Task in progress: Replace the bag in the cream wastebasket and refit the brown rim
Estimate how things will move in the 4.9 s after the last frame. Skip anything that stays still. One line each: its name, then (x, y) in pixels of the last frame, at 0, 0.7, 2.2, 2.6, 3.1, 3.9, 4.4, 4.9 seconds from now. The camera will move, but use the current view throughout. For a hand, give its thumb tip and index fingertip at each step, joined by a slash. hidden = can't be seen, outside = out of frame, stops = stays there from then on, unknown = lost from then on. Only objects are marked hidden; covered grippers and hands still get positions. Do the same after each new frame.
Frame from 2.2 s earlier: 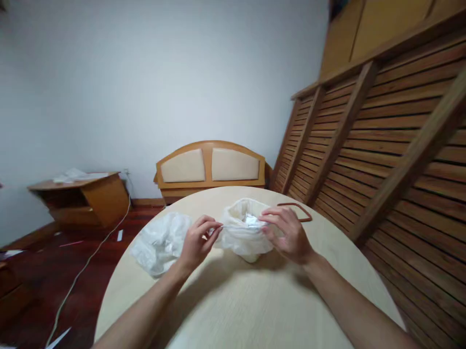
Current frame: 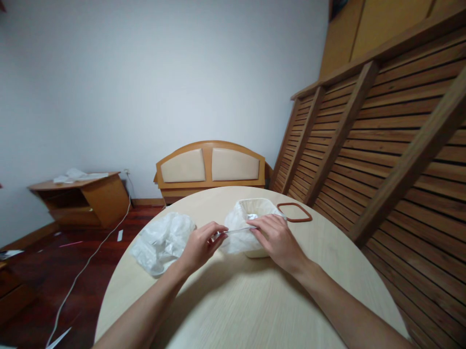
left hand: (225, 235)/(227, 233) (221, 235)/(224, 233) (227, 255)/(228, 256) (221, 233)/(224, 234) (227, 246)/(228, 239) (227, 238)/(226, 239) (233, 260)/(229, 262) (227, 250)/(227, 244)
right hand: (252, 229)/(246, 224) (275, 229)/(268, 230) (269, 220)/(266, 220) (263, 226)/(259, 218) (266, 223)/(261, 224) (257, 231)/(251, 228) (262, 225)/(257, 223) (274, 221)/(269, 220)

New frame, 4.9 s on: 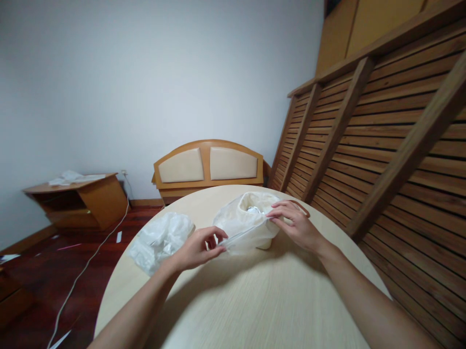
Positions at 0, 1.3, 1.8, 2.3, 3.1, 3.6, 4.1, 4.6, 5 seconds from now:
white plastic bag with trash: (245, 225) (240, 224) (241, 224) (237, 230) (242, 235) (242, 231) (244, 217) stops
left hand: (225, 247)/(226, 242) (212, 222)/(215, 223) (219, 231)/(220, 219) (206, 222)/(206, 220) (210, 229)/(207, 218) (207, 234)/(203, 237) (193, 214)/(194, 214) (195, 209)/(194, 208) (188, 204)/(187, 203)
right hand: (272, 217)/(267, 217) (267, 225)/(261, 220) (267, 216)/(265, 215) (269, 216)/(267, 216) (288, 218)/(286, 221) (289, 208)/(285, 210) (297, 198)/(293, 199) (309, 194)/(304, 193) (300, 197)/(296, 191)

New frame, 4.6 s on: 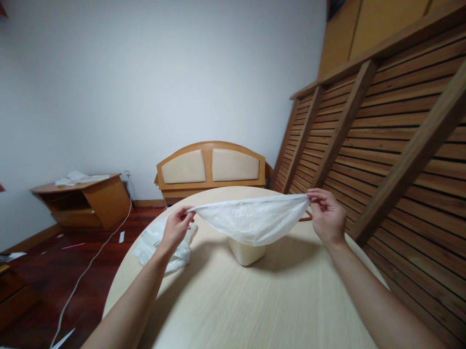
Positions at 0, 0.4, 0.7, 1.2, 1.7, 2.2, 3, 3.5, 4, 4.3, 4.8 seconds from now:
white plastic bag with trash: (250, 218) (248, 220) (250, 218) (258, 240) (251, 238) (248, 228) (256, 237) (254, 239) (253, 242) (252, 241) (256, 235)
left hand: (198, 211)/(197, 209) (191, 206)/(190, 205) (187, 211)/(187, 210) (230, 235)/(232, 222) (233, 234)/(236, 223) (225, 224)/(227, 218) (216, 249)/(216, 248) (213, 263)/(213, 253) (218, 221)/(219, 218) (223, 225)/(221, 225) (217, 226)/(212, 216)
right hand: (311, 197)/(307, 196) (302, 199)/(298, 194) (313, 197)/(309, 194) (295, 213)/(288, 212) (271, 220)/(266, 222) (273, 211)/(271, 205) (294, 209)/(294, 208) (280, 241)/(287, 245) (281, 213)/(279, 210) (273, 220)/(271, 214) (290, 214)/(289, 203)

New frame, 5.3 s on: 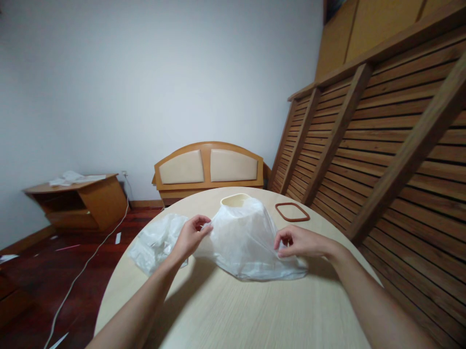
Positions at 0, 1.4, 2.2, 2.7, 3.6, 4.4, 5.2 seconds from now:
white plastic bag with trash: (249, 240) (247, 239) (252, 237) (267, 242) (275, 237) (266, 199) (278, 217)
cream wastebasket: (239, 208) (237, 213) (236, 211) (240, 231) (241, 230) (234, 227) (233, 225)
left hand: (215, 227)/(211, 224) (230, 206)/(238, 204) (228, 207)/(232, 202) (240, 222)/(240, 224) (237, 219)/(237, 220) (228, 213)/(227, 214) (232, 211)/(231, 191)
right hand: (277, 256)/(276, 253) (234, 211)/(232, 205) (246, 211)/(237, 209) (258, 212)/(256, 214) (272, 211)/(255, 213) (285, 181)/(273, 178) (286, 209)/(280, 211)

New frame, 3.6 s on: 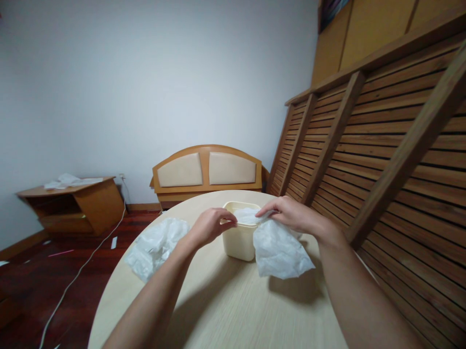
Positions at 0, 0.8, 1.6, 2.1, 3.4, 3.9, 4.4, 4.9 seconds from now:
white plastic bag with trash: (275, 242) (266, 204) (278, 222) (269, 207) (277, 240) (269, 235) (254, 247) (246, 248)
cream wastebasket: (241, 236) (233, 232) (233, 231) (233, 229) (225, 218) (222, 213) stops
left hand: (236, 224)/(237, 225) (227, 218)/(227, 219) (232, 216)/(230, 196) (231, 218)/(228, 200) (223, 212)/(224, 200) (245, 236)/(251, 223) (242, 257)/(238, 231) (215, 228)/(214, 227)
right hand: (271, 216)/(255, 218) (284, 186)/(272, 183) (285, 214)/(280, 216) (289, 195)/(275, 193) (279, 203)/(265, 200) (274, 208)/(260, 204) (272, 257)/(257, 226) (276, 243)/(247, 223)

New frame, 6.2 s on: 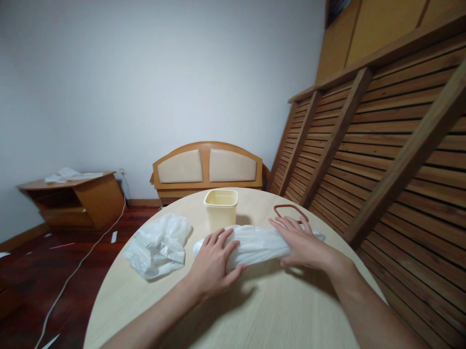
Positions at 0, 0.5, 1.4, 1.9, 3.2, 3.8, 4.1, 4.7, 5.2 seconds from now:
white plastic bag with trash: (253, 245) (252, 258) (241, 254) (243, 254) (243, 257) (240, 250) (240, 248) (237, 249) (234, 240)
left hand: (241, 267)/(240, 246) (241, 276)/(240, 275) (230, 265)/(228, 250) (247, 265)/(239, 246) (241, 271)/(242, 252) (233, 258)/(231, 259) (233, 252)/(231, 256) (232, 252)/(232, 255) (225, 243)/(223, 249)
right hand: (284, 262)/(267, 223) (257, 283)/(243, 241) (269, 249)/(261, 253) (294, 247)/(282, 246) (252, 264)/(246, 256) (266, 248)/(262, 251) (262, 254)/(250, 231) (242, 250)/(236, 246) (265, 241)/(261, 244)

